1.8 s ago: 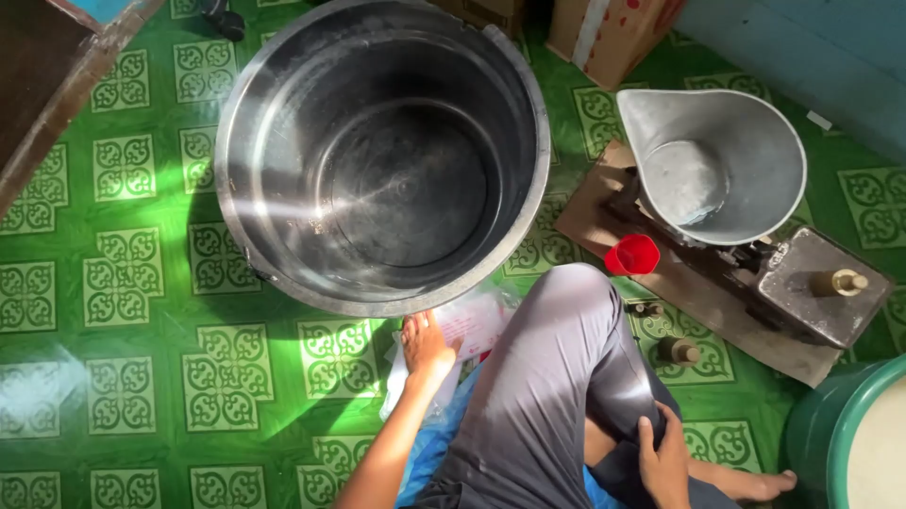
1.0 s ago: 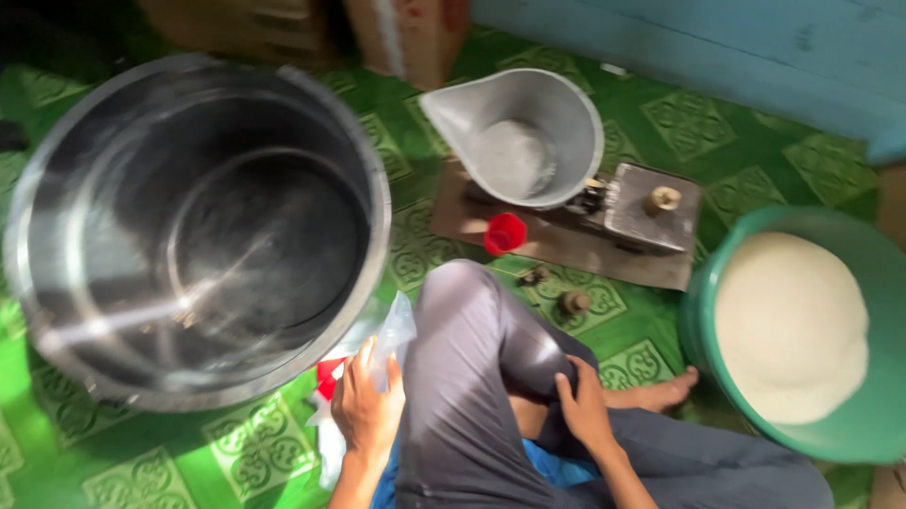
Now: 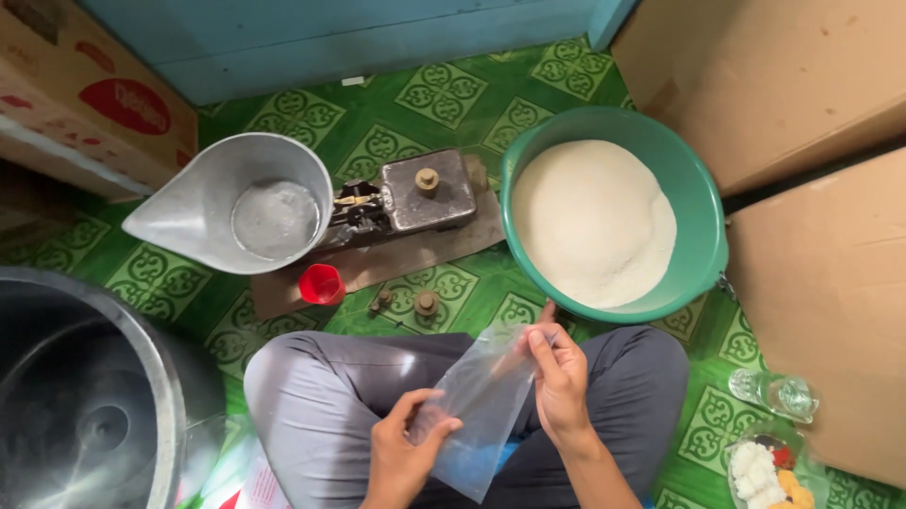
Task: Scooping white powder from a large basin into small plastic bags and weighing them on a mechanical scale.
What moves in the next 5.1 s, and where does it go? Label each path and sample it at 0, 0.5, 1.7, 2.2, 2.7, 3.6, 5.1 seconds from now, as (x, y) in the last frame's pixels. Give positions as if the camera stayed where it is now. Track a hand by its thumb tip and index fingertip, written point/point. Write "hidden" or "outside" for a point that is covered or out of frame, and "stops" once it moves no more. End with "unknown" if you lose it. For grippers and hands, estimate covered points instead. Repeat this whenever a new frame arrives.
small clear plastic bag: (477, 407) (487, 377) (447, 383) (421, 394) (353, 405) (345, 385) (378, 379)
red plastic scoop cup: (321, 284) (321, 284) (321, 284) (321, 284) (321, 284) (367, 295) (490, 359)
left hand: (456, 429)/(441, 399) (477, 385)/(467, 355) (460, 402)/(446, 369) (417, 400)/(414, 392) (336, 421)/(329, 418) (314, 405)/(307, 405) (339, 400)/(335, 402)
right hand: (535, 337)/(523, 335) (522, 348)/(513, 342) (478, 370)/(470, 364) (428, 395)/(430, 373) (386, 352)/(384, 350) (340, 320)/(345, 269) (443, 394)/(486, 321)

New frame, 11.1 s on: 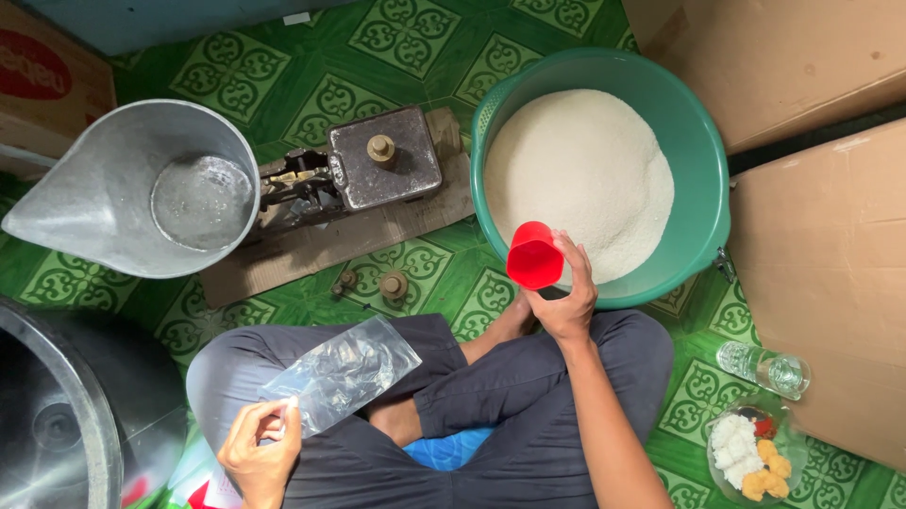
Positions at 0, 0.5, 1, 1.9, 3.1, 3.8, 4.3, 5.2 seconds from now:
small clear plastic bag: (344, 373) (345, 373) (344, 374) (343, 375) (414, 348) (445, 359) (473, 351) (472, 355)
left hand: (290, 406)/(284, 407) (291, 407)/(284, 408) (290, 406)/(284, 409) (290, 407)/(284, 410) (405, 376)/(402, 371) (454, 406)/(454, 397) (468, 411)/(471, 402) (464, 410)/(467, 401)

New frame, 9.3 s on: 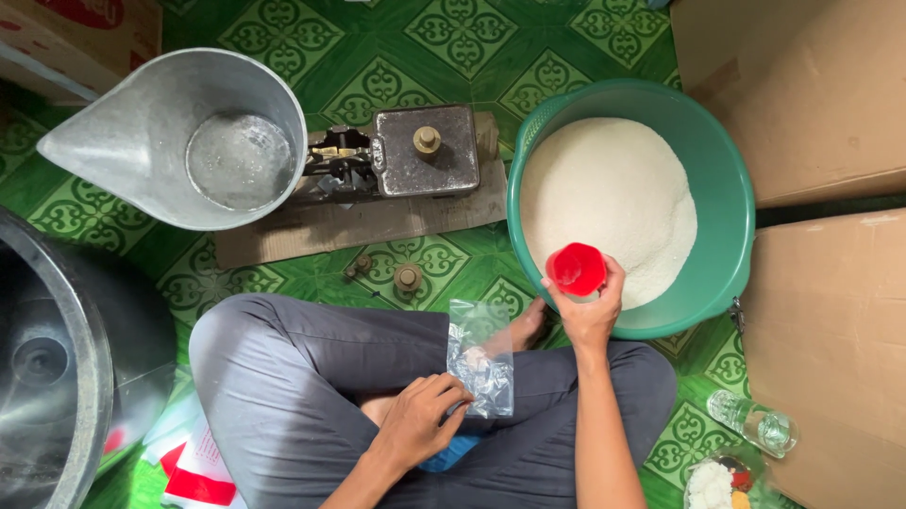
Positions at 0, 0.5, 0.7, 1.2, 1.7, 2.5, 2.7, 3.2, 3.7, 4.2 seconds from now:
red plastic scoop cup: (578, 270) (572, 269) (578, 268) (568, 267) (583, 263) (589, 208) (563, 215) (559, 218) (605, 220) (612, 221)
left hand: (464, 409)/(468, 403) (462, 408)/(465, 403) (462, 409)/(465, 403) (477, 394)/(481, 388) (515, 322)/(529, 296) (509, 318)/(531, 272) (508, 313)/(532, 270) (507, 315)/(531, 270) (505, 320)/(531, 269) (512, 315)/(530, 269)
right hand: (545, 283)/(599, 255) (546, 283)/(595, 252) (549, 283)/(597, 252) (546, 286)/(591, 248) (543, 280)/(595, 247) (552, 227)/(599, 190) (544, 237)/(581, 191) (540, 240)/(576, 192) (568, 231)/(629, 193) (573, 233)/(643, 195)

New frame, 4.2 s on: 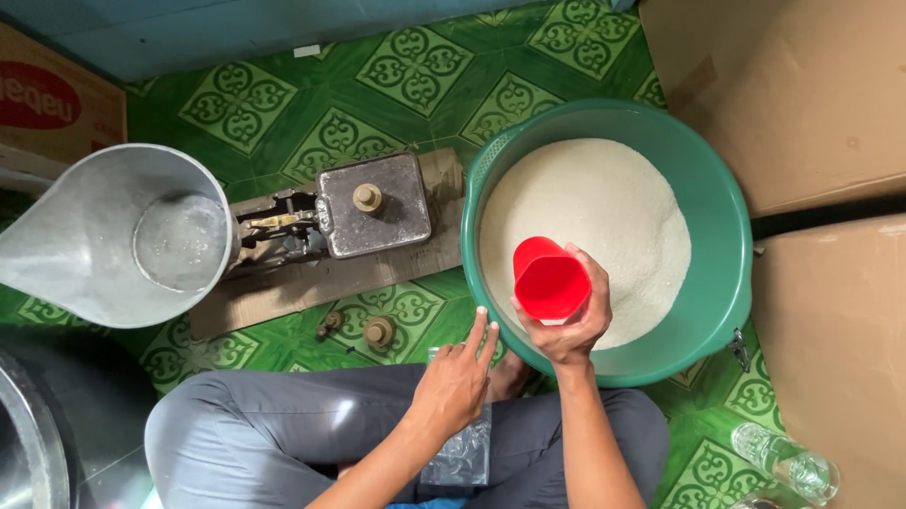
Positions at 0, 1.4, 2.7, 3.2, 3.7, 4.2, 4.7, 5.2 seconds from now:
red plastic scoop cup: (551, 281) (551, 278) (549, 272) (548, 266) (504, 271) stops
right hand: (514, 295)/(578, 253) (514, 293)/(576, 251) (516, 290)/(573, 247) (514, 282)/(566, 241) (485, 295)/(521, 242) stops

